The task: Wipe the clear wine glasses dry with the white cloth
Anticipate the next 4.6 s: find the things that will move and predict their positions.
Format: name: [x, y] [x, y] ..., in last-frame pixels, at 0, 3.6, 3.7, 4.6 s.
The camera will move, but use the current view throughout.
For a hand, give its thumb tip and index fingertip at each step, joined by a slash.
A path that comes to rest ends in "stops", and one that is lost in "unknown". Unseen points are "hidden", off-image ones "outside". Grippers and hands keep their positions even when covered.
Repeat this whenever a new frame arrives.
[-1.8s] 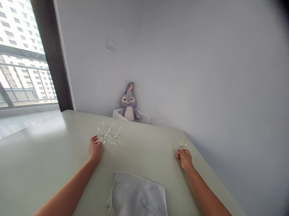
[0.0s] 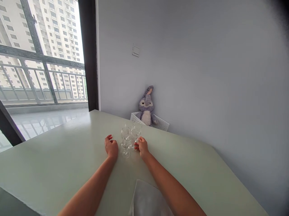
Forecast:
white cloth: [149, 200] hidden [208, 175] [175, 199]
clear wine glass: [126, 146] [143, 150] [162, 153] [168, 163]
left hand: [113, 142]/[111, 136] [141, 148]/[142, 152] [164, 153]/[164, 154] [173, 165]/[174, 159]

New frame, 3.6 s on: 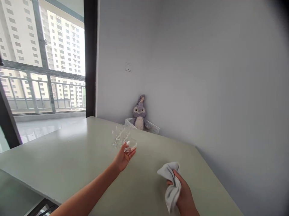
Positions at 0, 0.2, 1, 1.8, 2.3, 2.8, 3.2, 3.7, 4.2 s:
white cloth: hidden [175, 159] [150, 182] [151, 182] [161, 172] [161, 172] [156, 182] [154, 184] [164, 170]
clear wine glass: [131, 146] [145, 148] [150, 156] [151, 161] [163, 158] [164, 156] [153, 159] [152, 158] [140, 150]
left hand: [126, 142]/[128, 146] [143, 144]/[144, 146] [150, 154]/[153, 150] [148, 154]/[151, 152] unknown

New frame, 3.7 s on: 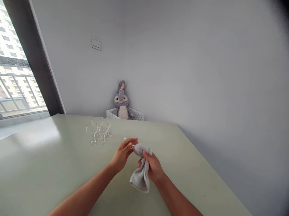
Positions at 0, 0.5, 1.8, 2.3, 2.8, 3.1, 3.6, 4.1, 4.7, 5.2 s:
white cloth: [141, 172] [151, 155] hidden [151, 168] [149, 171] [154, 170] [149, 172] [144, 175] [134, 177] [131, 170]
clear wine glass: [138, 148] [123, 143] [140, 153] [142, 158] [141, 158] [142, 153] [140, 151] [139, 148] [135, 142] [161, 132]
left hand: [132, 143]/[135, 142] [122, 138]/[122, 139] [136, 149]/[138, 149] [140, 161]/[138, 162] [137, 160]/[136, 162] [133, 153]/[136, 156] [128, 147]/[135, 142] [138, 154]/[142, 153] [137, 149]/[139, 144] [142, 162]/[140, 164]
right hand: [143, 151]/[137, 154] [151, 147]/[149, 143] unknown

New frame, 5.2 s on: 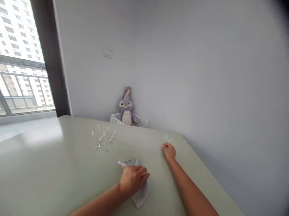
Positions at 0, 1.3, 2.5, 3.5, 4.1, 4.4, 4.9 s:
white cloth: [137, 183] [145, 183] [143, 169] [146, 181] [140, 170] [140, 172] [141, 174]
clear wine glass: [108, 140] [108, 143] [138, 155] [141, 157] stops
left hand: [148, 175]/[145, 177] [107, 146]/[106, 147] [140, 156]/[139, 151] [142, 160]/[146, 153] [140, 154]/[143, 148] [139, 154]/[142, 148] [143, 161]/[146, 152]
right hand: [164, 146]/[163, 146] [142, 167]/[140, 168] [141, 165]/[137, 164] [156, 155]/[145, 163] [148, 159]/[143, 164] [140, 169]/[139, 172] [154, 156]/[142, 162]

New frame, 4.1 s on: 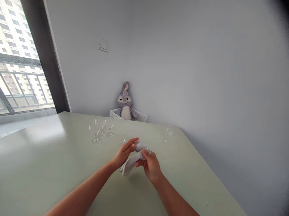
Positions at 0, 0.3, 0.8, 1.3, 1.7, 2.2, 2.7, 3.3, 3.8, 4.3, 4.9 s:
white cloth: [134, 159] [135, 161] [135, 163] [133, 161] [139, 157] [154, 145] [146, 158] [148, 161] [133, 163] [130, 177] [130, 177]
clear wine glass: [136, 146] [134, 148] [136, 147] [137, 147] [143, 146] [128, 140] [145, 145] [150, 141] [132, 131] [145, 135] [159, 134]
left hand: [135, 145]/[138, 140] [134, 145]/[137, 140] [138, 151]/[141, 144] [134, 145]/[137, 137] [136, 148]/[139, 141] [125, 144]/[119, 149] [137, 150]/[137, 151] [145, 147]/[143, 135] [138, 133]/[130, 126] [149, 138]/[143, 128] [129, 157]/[129, 148]
right hand: [143, 149]/[138, 154] [134, 159]/[134, 161] [149, 147]/[137, 153] [140, 153]/[136, 157] [145, 148]/[142, 152] [154, 148]/[150, 148] [161, 143]/[146, 142] [146, 147]/[143, 152] [137, 162]/[136, 158] [142, 147]/[142, 145] [157, 137]/[156, 137]

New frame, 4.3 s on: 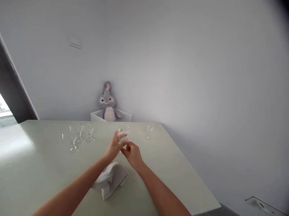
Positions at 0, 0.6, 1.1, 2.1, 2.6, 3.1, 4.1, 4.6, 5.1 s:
white cloth: [112, 179] [112, 179] [112, 179] [111, 179] [136, 161] [119, 157] [128, 172] [128, 182] [143, 162]
clear wine glass: [123, 136] [141, 132] stops
clear wine glass: [90, 133] [90, 133] [90, 133] [101, 135] [106, 137] [110, 150] [123, 158] [124, 164] [112, 163]
left hand: [127, 139]/[123, 130] [110, 160]/[111, 151] [109, 161]/[112, 152] unknown
right hand: [123, 148]/[123, 146] [139, 136]/[139, 136] [141, 134]/[142, 134] [101, 196]/[101, 184] [138, 143]/[135, 144] [109, 162]/[107, 158] [129, 164]/[126, 172] [134, 163]/[127, 177] [138, 175]/[132, 161]

